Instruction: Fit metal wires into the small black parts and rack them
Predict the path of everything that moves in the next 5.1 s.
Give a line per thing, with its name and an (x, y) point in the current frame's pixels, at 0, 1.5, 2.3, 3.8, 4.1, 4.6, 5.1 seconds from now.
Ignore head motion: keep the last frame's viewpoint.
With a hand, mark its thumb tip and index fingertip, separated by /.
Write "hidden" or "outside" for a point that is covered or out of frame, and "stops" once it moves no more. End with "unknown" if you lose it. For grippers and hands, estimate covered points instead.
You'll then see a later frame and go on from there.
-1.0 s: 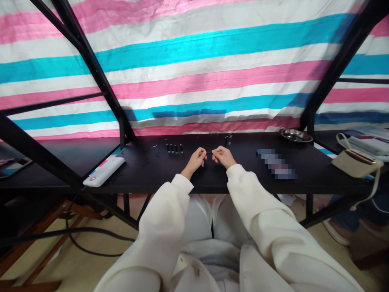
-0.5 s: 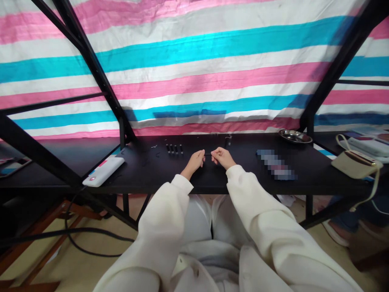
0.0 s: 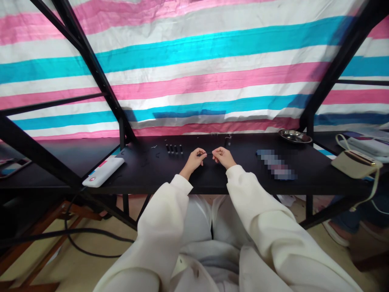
small black cylindrical part: (201, 154) (208, 151) (225, 143) (229, 143) stops
left hand: (207, 154)/(205, 154) (207, 153)/(204, 155) (205, 153)/(203, 158) (205, 155)/(204, 161) (205, 155)/(204, 161) (206, 156)/(204, 161) (193, 150)/(186, 142)
right hand: (212, 152)/(215, 153) (211, 154)/(210, 153) (220, 147)/(222, 148) (230, 147)/(230, 146) (229, 147)/(230, 147) (228, 148)/(232, 147) (219, 155)/(221, 158)

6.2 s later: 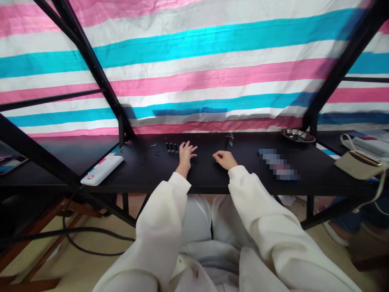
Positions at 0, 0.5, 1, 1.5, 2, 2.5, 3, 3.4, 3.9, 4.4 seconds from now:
small black cylindrical part: (182, 148) (204, 154) (211, 155) (208, 155) (228, 143) (230, 141) (233, 144) (232, 144) (232, 143) hidden
left hand: (192, 145)/(185, 140) (197, 146)/(196, 150) (199, 147)/(198, 149) (209, 153)/(208, 155) (198, 148)/(197, 150) (201, 152)/(201, 154) stops
right hand: (214, 155)/(214, 159) (214, 155)/(213, 157) (213, 157)/(213, 158) (209, 158)/(209, 159) (224, 145)/(225, 147) (227, 145)/(228, 145) (231, 147)/(231, 148) (231, 147)/(233, 146) (230, 148)/(234, 147) (221, 147)/(223, 152)

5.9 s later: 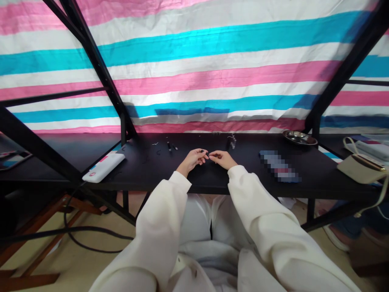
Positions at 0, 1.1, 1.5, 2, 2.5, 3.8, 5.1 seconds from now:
small black cylindrical part: (207, 155) (209, 157) (229, 146) (232, 143) (232, 144) hidden (235, 146)
left hand: (206, 152)/(207, 152) (208, 153)/(208, 155) (203, 152)/(203, 154) (203, 153)/(204, 155) (203, 153)/(204, 154) (201, 154)/(203, 153) (178, 149)/(178, 147)
right hand: (210, 157)/(209, 155) (209, 160)/(209, 159) (222, 149)/(223, 151) (229, 147)/(229, 148) (229, 148)/(229, 149) unknown

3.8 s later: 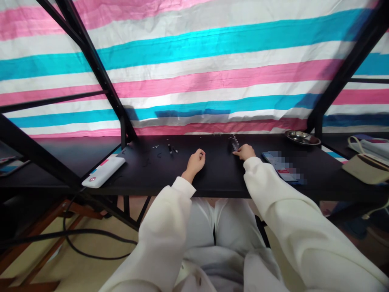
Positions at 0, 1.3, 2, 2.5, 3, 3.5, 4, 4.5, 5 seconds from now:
small black cylindrical part: (174, 149) hidden (180, 146) (217, 154) (209, 152) (213, 155) stops
left hand: (203, 156)/(205, 155) (179, 151)/(179, 149) (182, 152)/(184, 151) (214, 156)/(216, 156) (212, 154)/(210, 150) (213, 155)/(210, 155) (210, 156)/(208, 156) (208, 155)/(207, 159) (208, 153)/(207, 160)

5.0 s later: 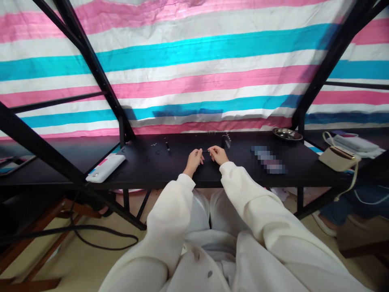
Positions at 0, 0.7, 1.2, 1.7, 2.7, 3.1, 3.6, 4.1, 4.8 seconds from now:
small black cylindrical part: (205, 151) (205, 151) (207, 148) (204, 152) (215, 148) (228, 145) stops
right hand: (209, 148)/(209, 150) (210, 148)/(210, 149) (212, 146)/(212, 147) (206, 154)/(206, 153) (210, 152)/(212, 153) (223, 147)/(224, 147) (224, 148)/(224, 148) (227, 150)/(227, 150) (227, 150)/(229, 150)

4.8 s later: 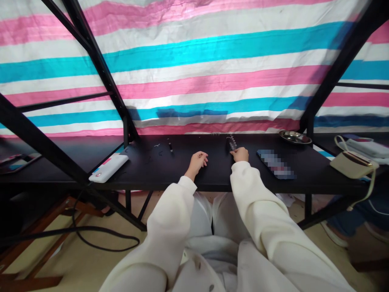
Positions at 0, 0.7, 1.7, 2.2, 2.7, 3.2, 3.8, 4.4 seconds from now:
small black cylindrical part: (170, 147) (170, 147) (170, 147) (170, 146) (207, 152) (211, 157) stops
left hand: (206, 155)/(207, 156) (206, 155)/(207, 157) (185, 147)/(179, 146) (174, 147)/(165, 144) (207, 150)/(206, 151) (213, 155)/(210, 155) (210, 154)/(208, 155) (209, 152)/(207, 161)
right hand: (231, 153)/(234, 152) (233, 152)/(236, 149) (224, 151)/(229, 155) (224, 152)/(228, 155) (219, 149)/(221, 152) (216, 156)/(218, 157) stops

